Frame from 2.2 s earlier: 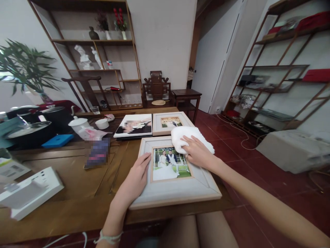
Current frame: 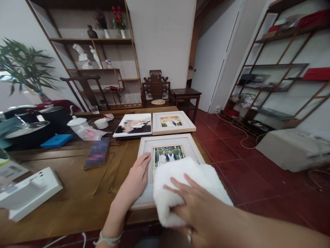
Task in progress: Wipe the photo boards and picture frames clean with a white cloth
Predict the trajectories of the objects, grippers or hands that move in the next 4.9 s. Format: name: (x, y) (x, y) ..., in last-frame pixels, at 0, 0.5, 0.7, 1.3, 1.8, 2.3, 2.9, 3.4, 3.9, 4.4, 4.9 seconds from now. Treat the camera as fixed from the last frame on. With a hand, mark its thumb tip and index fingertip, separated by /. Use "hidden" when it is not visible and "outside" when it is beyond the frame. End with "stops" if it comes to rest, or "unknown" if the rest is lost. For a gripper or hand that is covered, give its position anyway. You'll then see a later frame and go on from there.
white cloth: (189, 189) (181, 147) (163, 147) (184, 170) (189, 144) (192, 178) (187, 146) (183, 167) (181, 147) (186, 169) (170, 142)
left hand: (147, 166)/(154, 157) (148, 164)/(153, 155) (147, 161)/(150, 149) (151, 165)/(154, 158) (151, 165)/(153, 157) (150, 164)/(153, 157) (150, 164)/(154, 157) stops
right hand: (176, 226)/(168, 214) (168, 160)/(163, 153) (157, 167)/(152, 160) (197, 180)/(197, 189) (189, 158)/(181, 154) (190, 206)/(179, 201) (176, 159)/(172, 155) (169, 187)/(165, 176) (176, 161)/(167, 158) (175, 185)/(168, 178) (163, 156)/(156, 151)

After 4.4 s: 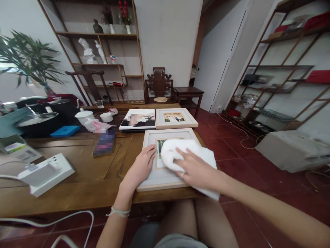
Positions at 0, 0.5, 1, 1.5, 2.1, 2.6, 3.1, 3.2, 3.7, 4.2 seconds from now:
white cloth: (188, 159) (173, 135) (191, 161) (190, 135) (191, 145) (187, 147) (201, 163) (205, 159) (186, 135) (187, 134)
right hand: (178, 172)/(171, 166) (166, 148)/(159, 143) (199, 178)/(187, 177) (188, 149)/(181, 144) (183, 161)/(176, 153) (182, 162)/(173, 158) (198, 185)/(187, 181) (202, 177)/(191, 174) (179, 148)/(172, 143) (177, 143)/(172, 139)

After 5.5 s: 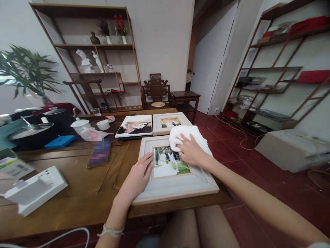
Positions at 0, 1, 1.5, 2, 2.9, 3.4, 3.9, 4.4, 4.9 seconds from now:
white cloth: (189, 141) (198, 159) (200, 172) (197, 184) (197, 184) (197, 184) (197, 184) (187, 174) (177, 166)
wooden frame with green garden wedding photo: (171, 162) (167, 166) (152, 163) (134, 159) (174, 118) stops
left hand: (153, 164)/(156, 157) (143, 169)/(134, 157) unknown
right hand: (182, 153)/(177, 150) (207, 176)/(203, 184) (186, 187)/(184, 184) (186, 144)/(176, 146) (190, 120)/(188, 118) (188, 120)/(187, 121) (193, 129)/(193, 130) (205, 163)/(202, 155) (196, 158)/(197, 155)

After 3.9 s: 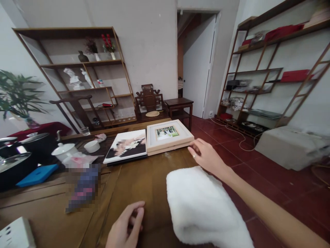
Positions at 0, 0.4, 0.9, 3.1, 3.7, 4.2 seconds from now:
white cloth: (204, 209) (191, 198) (178, 188) (191, 188) (214, 199) hidden
white photo board with bride and groom close-up: (127, 145) (127, 145) (127, 145) (95, 195) (133, 209) (153, 204)
left hand: (152, 213)/(152, 206) (171, 234)/(177, 210) (157, 223)/(160, 201) (66, 177)/(68, 181) (116, 183)/(115, 186) (139, 177)/(138, 176)
right hand: (192, 147)/(191, 147) (212, 193)/(206, 181) (200, 187)/(200, 183) (200, 218)/(191, 226) (225, 182)/(225, 176) unknown

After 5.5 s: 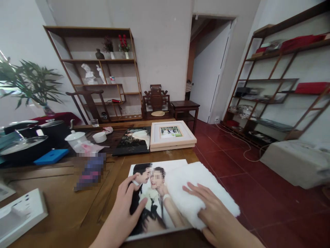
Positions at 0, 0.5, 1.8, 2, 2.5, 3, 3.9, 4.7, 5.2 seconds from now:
white cloth: (200, 193) (190, 159) (185, 161) (184, 162) (184, 161) (186, 180) (185, 174) (180, 179) (181, 200)
left hand: (143, 197)/(142, 189) (140, 192)/(143, 175) (141, 190)/(145, 177) (141, 190)/(145, 178) (140, 189)/(143, 175) stops
right hand: (209, 225)/(200, 227) (191, 176)/(186, 178) (182, 175)/(177, 174) (182, 175)/(177, 175) (182, 180)/(176, 178) (181, 205)/(176, 202) (174, 192)/(174, 189) (173, 205)/(168, 199) (172, 238)/(166, 226)

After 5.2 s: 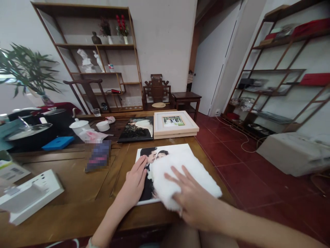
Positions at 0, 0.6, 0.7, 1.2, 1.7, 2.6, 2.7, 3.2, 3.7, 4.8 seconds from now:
white cloth: (184, 179) (179, 148) (179, 156) (175, 157) (179, 195) (175, 184) (177, 169) (177, 165) (182, 152) (174, 149)
right hand: (177, 208)/(171, 200) (170, 163)/(166, 159) (169, 175)/(166, 171) (166, 174)/(162, 169) (167, 233)/(166, 220) (165, 217)/(161, 210) (169, 193)/(162, 186) (166, 188)/(161, 181) (171, 165)/(166, 161) (161, 159)/(161, 159)

